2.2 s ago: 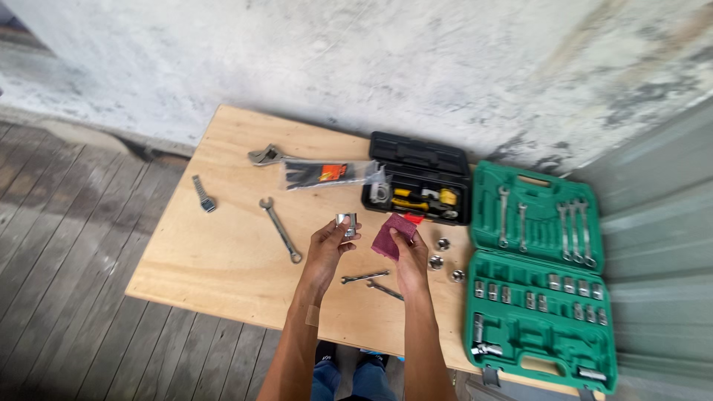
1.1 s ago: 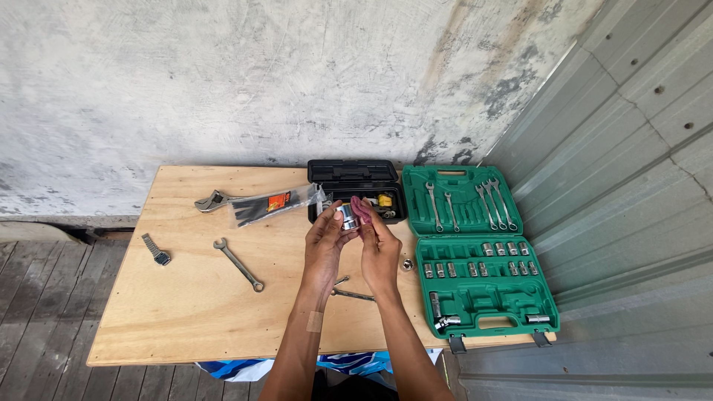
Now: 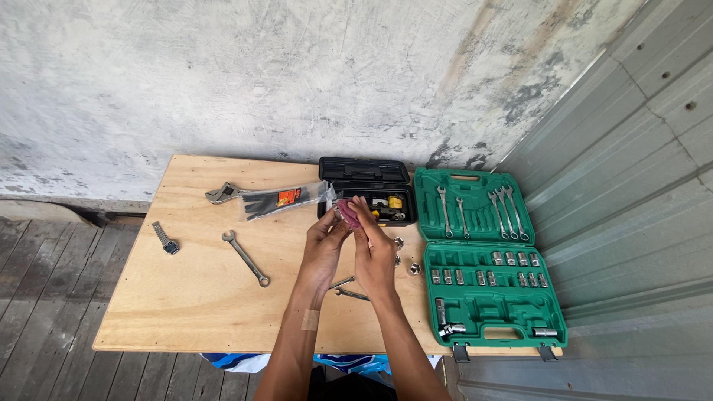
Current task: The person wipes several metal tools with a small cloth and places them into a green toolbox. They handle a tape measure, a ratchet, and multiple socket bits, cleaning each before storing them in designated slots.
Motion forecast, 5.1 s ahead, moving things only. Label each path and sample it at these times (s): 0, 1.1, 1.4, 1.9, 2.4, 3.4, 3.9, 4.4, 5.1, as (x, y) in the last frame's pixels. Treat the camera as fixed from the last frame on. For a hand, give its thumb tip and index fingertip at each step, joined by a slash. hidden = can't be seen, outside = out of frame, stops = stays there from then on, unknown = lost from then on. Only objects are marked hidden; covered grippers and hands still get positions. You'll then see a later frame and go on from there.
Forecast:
maroon cloth: (349, 213) (363, 206) (364, 208) (368, 207) (363, 207) (361, 211) stops
large chrome socket: (339, 213) (352, 214) (351, 212) (353, 212) (353, 213) (351, 215) stops
right hand: (359, 225)/(359, 200) (367, 218)/(367, 196) (369, 221)/(367, 197) (372, 217)/(372, 195) (368, 220)/(367, 198) (367, 226)/(368, 202) stops

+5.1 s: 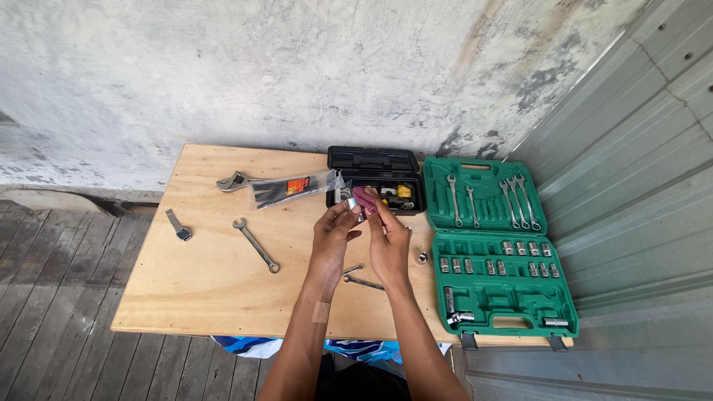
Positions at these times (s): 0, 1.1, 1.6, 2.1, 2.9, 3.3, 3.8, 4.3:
maroon cloth: (364, 200) (364, 201) (362, 202) (348, 206) (348, 249) stops
large chrome socket: (353, 206) (347, 207) (349, 209) (341, 221) (332, 237) (349, 235) (431, 242) (447, 245)
left hand: (355, 210)/(355, 205) (345, 211)/(347, 198) (346, 209)/(350, 197) (348, 217)/(354, 200) (327, 231)/(328, 224) (346, 227)/(348, 222) (434, 251)/(432, 228) (453, 252)/(454, 228)
right hand: (369, 213)/(369, 191) (367, 213)/(366, 191) (364, 215)/(363, 193) (355, 220)/(353, 195) (354, 241)/(363, 230) (355, 249)/(357, 220) (434, 252)/(442, 229) (455, 251)/(460, 230)

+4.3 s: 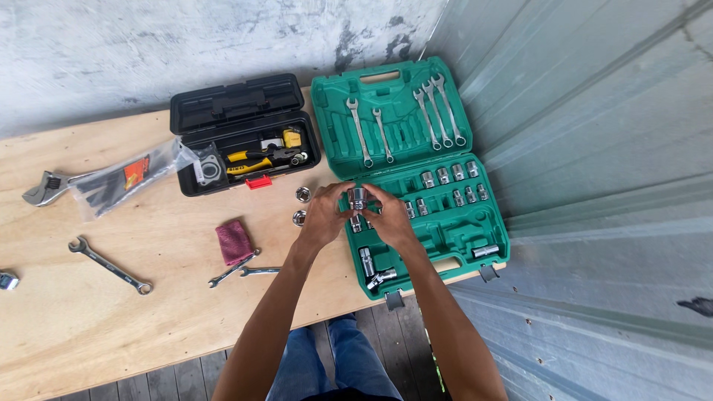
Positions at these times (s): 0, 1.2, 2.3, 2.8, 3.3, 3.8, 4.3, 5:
maroon cloth: (234, 242) (234, 242) (234, 242) (230, 237) (227, 243) (191, 241) (201, 245) (166, 244)
large chrome socket: (300, 218) (300, 218) (283, 217) (199, 240) (213, 235) (141, 239) (155, 243) (196, 236)
left hand: (357, 215)/(352, 185) (351, 209)/(347, 184) (294, 224)/(283, 209) (209, 235)/(205, 244) (232, 234)/(219, 237) (176, 235)/(168, 235) (141, 236)/(157, 237) (186, 235)/(195, 213)
right hand: (361, 211)/(364, 183) (364, 206)/(362, 186) (299, 223)/(287, 218) (239, 232)/(236, 217) (232, 231)/(233, 219) (198, 229)/(194, 216) (207, 230)/(203, 216) (196, 243)/(178, 209)

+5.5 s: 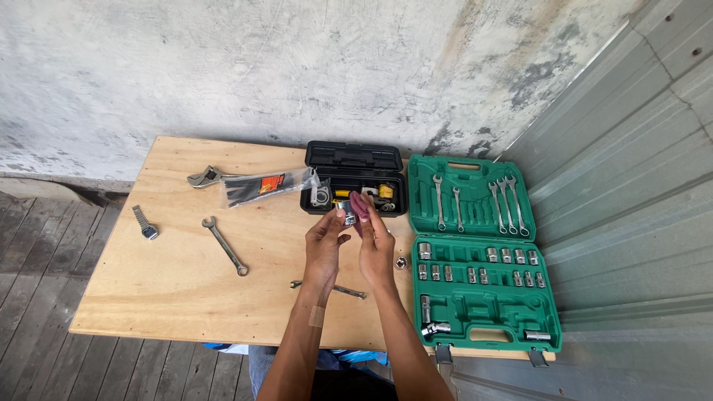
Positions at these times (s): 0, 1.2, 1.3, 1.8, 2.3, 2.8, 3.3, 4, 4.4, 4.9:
maroon cloth: (359, 205) (351, 201) (348, 201) (349, 200) (356, 200) (357, 205) (355, 208) (343, 204) (345, 202) (358, 198)
left hand: (341, 214)/(348, 208) (352, 213)/(354, 198) (350, 211)/(351, 195) (349, 210)/(352, 197) (344, 210)/(348, 199) (341, 210)/(338, 193) (345, 212)/(339, 193) (340, 211)/(337, 193) (342, 210)/(347, 196) (349, 208)/(353, 197)

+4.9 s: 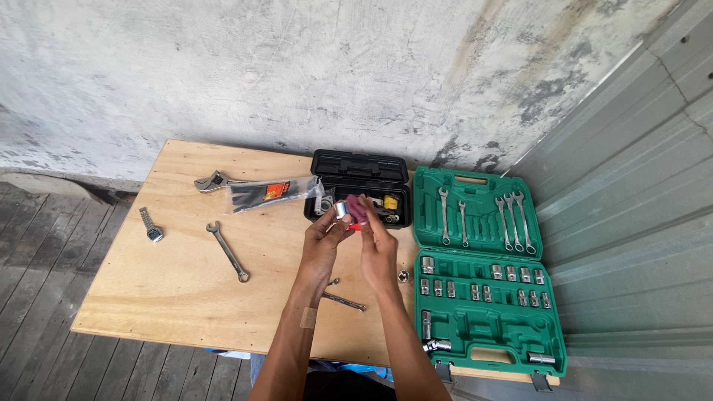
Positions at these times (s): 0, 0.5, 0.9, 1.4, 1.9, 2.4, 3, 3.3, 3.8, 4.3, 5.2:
maroon cloth: (356, 208) (361, 205) (359, 207) (367, 218) (368, 220) (360, 212) (341, 220) (338, 219) (355, 210) (344, 214) (342, 216)
large chrome socket: (343, 212) (350, 210) (352, 214) (352, 217) (354, 218) (349, 219) (337, 227) (337, 230) (342, 221) (340, 222) (336, 223)
left hand: (348, 218)/(352, 206) (345, 214)/(346, 198) (348, 216)/(355, 204) (348, 218)/(356, 208) (347, 220)/(352, 207) (346, 218)/(355, 214) (348, 232)/(350, 214) (348, 239)/(352, 219) (339, 223)/(338, 208) (345, 223)/(348, 207) (347, 228)/(349, 210)
right hand: (362, 217)/(362, 196) (367, 214)/(367, 193) (366, 219)/(366, 194) (369, 220)/(370, 201) (370, 225)/(372, 206) (364, 224)/(365, 202) (352, 228)/(345, 206) (350, 227)/(342, 205) (358, 219)/(358, 201) (352, 227)/(352, 203) (350, 228)/(350, 204)

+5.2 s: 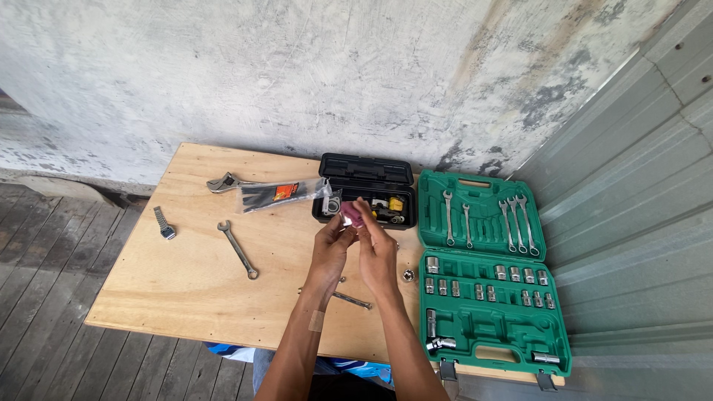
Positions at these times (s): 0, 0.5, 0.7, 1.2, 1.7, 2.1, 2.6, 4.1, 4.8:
maroon cloth: (351, 213) (346, 215) (364, 217) (353, 210) (365, 217) (359, 228) (360, 261) (374, 257) (374, 257)
large chrome socket: (345, 221) (347, 217) (348, 216) (343, 217) (344, 219) (343, 223) (346, 234) (465, 266) (457, 265)
left hand: (355, 225)/(358, 208) (350, 224)/(354, 206) (346, 220)/(347, 208) (352, 220)/(357, 213) (336, 220)/(345, 218) (337, 223)/(339, 216) (335, 230)/(345, 220) (464, 258)/(465, 255) (452, 260)/(457, 256)
right hand: (359, 225)/(359, 201) (356, 227)/(354, 203) (366, 220)/(364, 200) (359, 224)/(358, 202) (370, 219)/(367, 203) (364, 229)/(360, 212) (367, 255)/(375, 241) (467, 279)/(475, 263) (463, 277)/(465, 267)

